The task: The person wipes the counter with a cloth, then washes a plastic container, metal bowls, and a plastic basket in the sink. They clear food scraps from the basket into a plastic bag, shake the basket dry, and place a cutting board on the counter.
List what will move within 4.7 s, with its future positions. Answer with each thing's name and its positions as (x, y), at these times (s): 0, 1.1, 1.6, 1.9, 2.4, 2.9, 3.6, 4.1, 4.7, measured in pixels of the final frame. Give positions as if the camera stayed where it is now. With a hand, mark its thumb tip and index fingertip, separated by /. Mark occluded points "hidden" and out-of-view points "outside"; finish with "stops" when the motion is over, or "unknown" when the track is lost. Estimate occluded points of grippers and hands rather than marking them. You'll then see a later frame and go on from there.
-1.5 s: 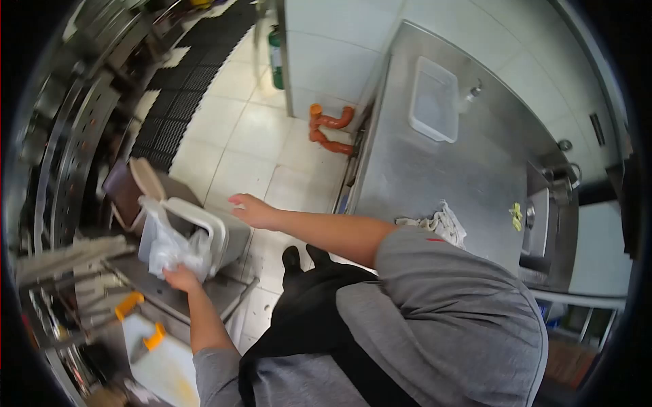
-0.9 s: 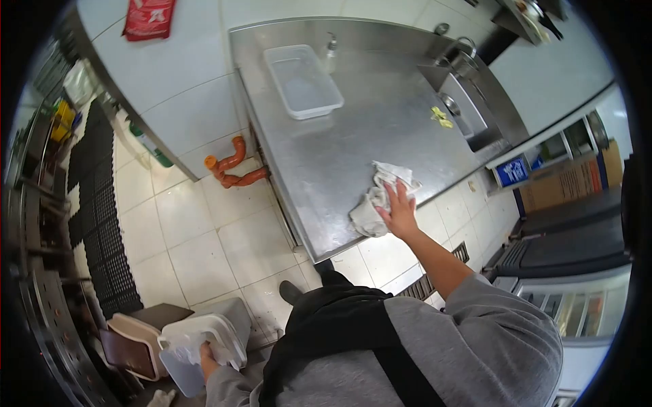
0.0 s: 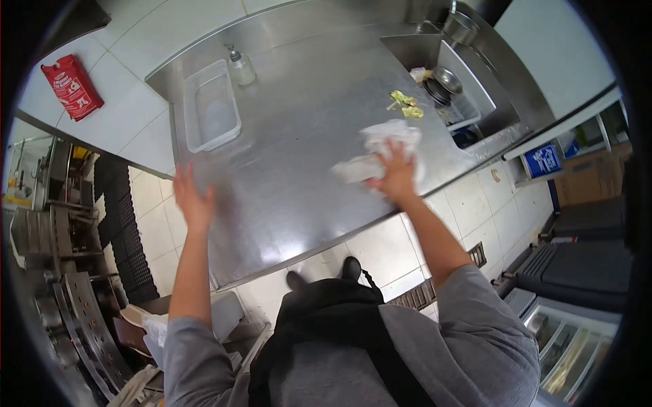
white cloth: (381, 153) (243, 188) (407, 95) (371, 91) (220, 179) (331, 214) (494, 100) (318, 115) (234, 135)
clear rectangular plastic container: (211, 106) (140, 162) (188, 201) (160, 252) (165, 244) (237, 189) (238, 196) stops
soap pump bottle: (240, 67) (240, 67) (240, 67) (240, 67) (240, 67) (240, 67) (240, 67) (240, 59) (199, 175)
yellow-green vegetable scraps: (405, 104) (405, 104) (446, 108) (440, 118) stops
left hand: (206, 188)/(187, 166) (141, 217)/(140, 214) (213, 267)/(211, 264) (201, 322)/(198, 316) (187, 317)/(188, 308) (239, 258)/(242, 253) (251, 199)/(249, 175) (255, 58)/(227, 59) (211, 162)/(185, 161)
right hand: (371, 183)/(377, 153) (240, 200)/(228, 179) (414, 91)/(412, 82) (370, 87)/(367, 69) (210, 206)/(202, 191) (346, 243)/(333, 226) (486, 95)/(486, 90) (324, 143)/(308, 128) (246, 160)/(221, 156)

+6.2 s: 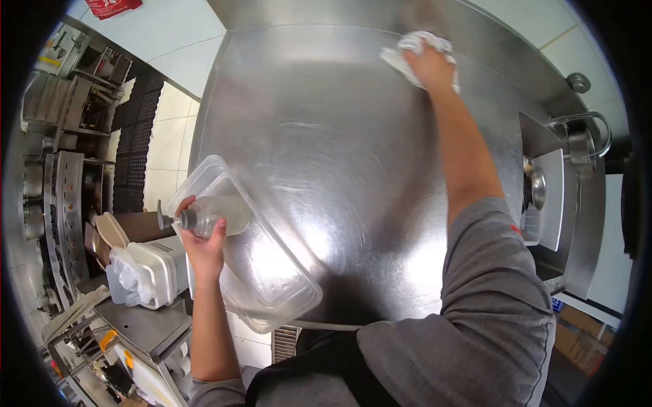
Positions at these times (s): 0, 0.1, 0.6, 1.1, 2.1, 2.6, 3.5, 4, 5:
white cloth: (420, 57) (458, 68) (515, 108) (303, 70) (537, 147) (506, 168) stops
clear rectangular plastic container: (255, 249) (255, 249) (255, 249) (255, 249) (255, 249) (419, 168) (559, 240) (562, 216) (571, 204)
soap pump bottle: (211, 217) (212, 217) (213, 215) (217, 215) (435, 105) (451, 113) (505, 100) stops
left hand: (224, 219)/(195, 198) (224, 218)/(195, 199) (224, 216)/(195, 197) (229, 221)/(199, 198) (460, 123)/(448, 87) (480, 125)/(463, 86) (517, 106)/(512, 84) (585, 166)/(583, 161) (567, 172)/(564, 153)
right hand: (407, 53)/(426, 40) (449, 64)/(469, 57) (513, 93)/(519, 91) (271, 104)/(265, 86) (552, 177)/(562, 161) (489, 277)/(487, 265) (564, 261)/(563, 252) (550, 150)/(556, 136) (565, 182)/(566, 171)

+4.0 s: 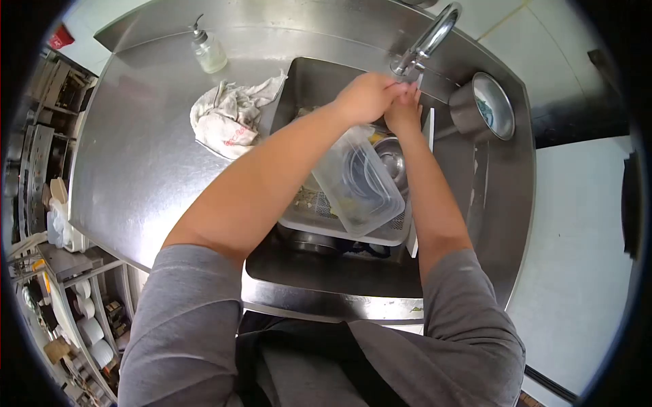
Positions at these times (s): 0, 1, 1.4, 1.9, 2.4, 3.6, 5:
clear rectangular plastic container: (357, 181) (368, 157) (363, 174) (360, 175) (350, 227) (347, 217) (354, 246)
blue-green sponge: (486, 111) (486, 111) (494, 108) (505, 105) (345, 188) (307, 163) (373, 197)
left hand: (405, 91)/(408, 86) (371, 112)/(370, 86) (337, 146)/(334, 119) (344, 165)/(341, 127) (333, 170)/(322, 150) (297, 180)/(291, 167) (308, 189)/(314, 201)
right hand: (385, 102)/(399, 82) (413, 143)/(421, 129) (485, 89)/(485, 89) (496, 105)/(503, 100) (329, 191)/(331, 174) (304, 182)/(308, 174) (366, 205)/(380, 196)

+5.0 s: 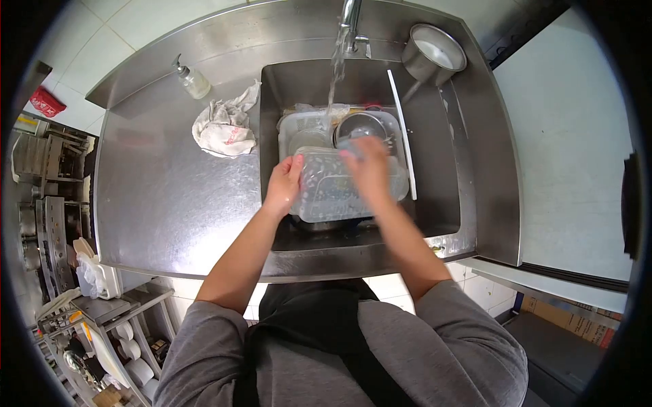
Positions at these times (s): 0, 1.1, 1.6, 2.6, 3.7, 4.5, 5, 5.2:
clear rectangular plastic container: (344, 185) (327, 157) (327, 181) (328, 98) (354, 137) (326, 128) (342, 107) (344, 93)
blue-green sponge: (354, 149) (363, 172) (320, 152) (444, 45) (434, 55) stops
left hand: (297, 155)/(306, 167) (283, 165)/(296, 167) (280, 171)/(288, 165) (260, 106)/(270, 99) (346, 82)/(342, 90) (318, 72)/(307, 79) (340, 65)/(338, 63) (339, 63)/(344, 57)
right hand: (347, 154)/(357, 144) (355, 176)/(367, 170) (311, 166)/(310, 151) (434, 41)/(444, 41) (355, 204)/(356, 197) (318, 56)/(312, 59) (329, 38)/(322, 42) (334, 27)/(327, 28)

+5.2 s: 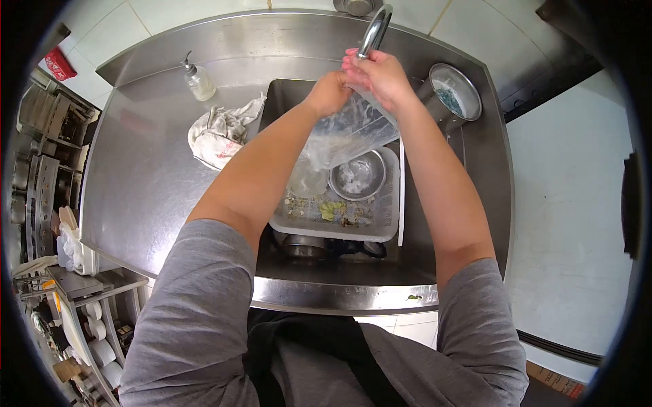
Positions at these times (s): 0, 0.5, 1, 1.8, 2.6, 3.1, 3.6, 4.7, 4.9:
clear rectangular plastic container: (348, 127) (336, 116) (319, 128) (353, 126) (348, 195) (294, 258) (258, 254) (198, 194) (198, 194)
steel mixing bowl: (357, 174) (357, 174) (357, 174) (357, 174) (357, 174) (357, 174) (357, 174) (355, 167) (334, 158)
left hand: (349, 93)/(356, 87) (310, 90)/(322, 81) (297, 109)/(286, 87) (357, 94)/(361, 72) (286, 249)/(316, 222) (235, 335)/(261, 360) (201, 326)/(223, 347) (272, 259)/(284, 248) (314, 172)/(307, 149)
right hand: (351, 55)/(344, 55) (341, 67)/(342, 61) (330, 84)/(322, 74) (367, 84)/(375, 78) (382, 208)/(384, 174) (348, 301)/(374, 286) (355, 307)/(365, 293) (373, 170)/(381, 165) (348, 143)/(348, 129)

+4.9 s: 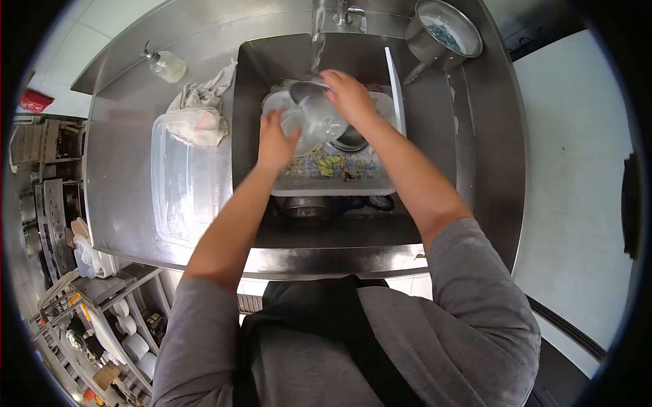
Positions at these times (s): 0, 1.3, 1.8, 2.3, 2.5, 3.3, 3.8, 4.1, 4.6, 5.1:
steel mixing bowl: (316, 112) (339, 58) (314, 88) (259, 136) (223, 119) (195, 94) (205, 99) (203, 99) (225, 100) (225, 100)
steel mixing bowl: (349, 136) (349, 136) (338, 120) (299, 89) (300, 77) (241, 198) (195, 226) (191, 201) stops
small steel bowl: hidden hidden hidden (342, 126) (342, 126) (342, 126) (342, 126) (342, 126) (335, 124) (303, 70)
left hand: (297, 130)/(285, 107) (310, 48)/(305, 45) (299, 97)/(330, 83) (225, 149)/(232, 121) (191, 137)/(185, 118) (175, 122)/(161, 115) (195, 124)/(220, 95) (219, 138)/(225, 106) (297, 117)/(291, 94) (280, 57)/(280, 68)
right hand: (329, 93)/(326, 78) (378, 76)/(373, 74) (366, 100)/(362, 94) (306, 70)/(298, 61) (301, 59)/(297, 49) (279, 173)/(264, 151) (240, 242)/(220, 255) (305, 148)/(305, 138) (336, 109)/(343, 107) (315, 75)/(315, 73)

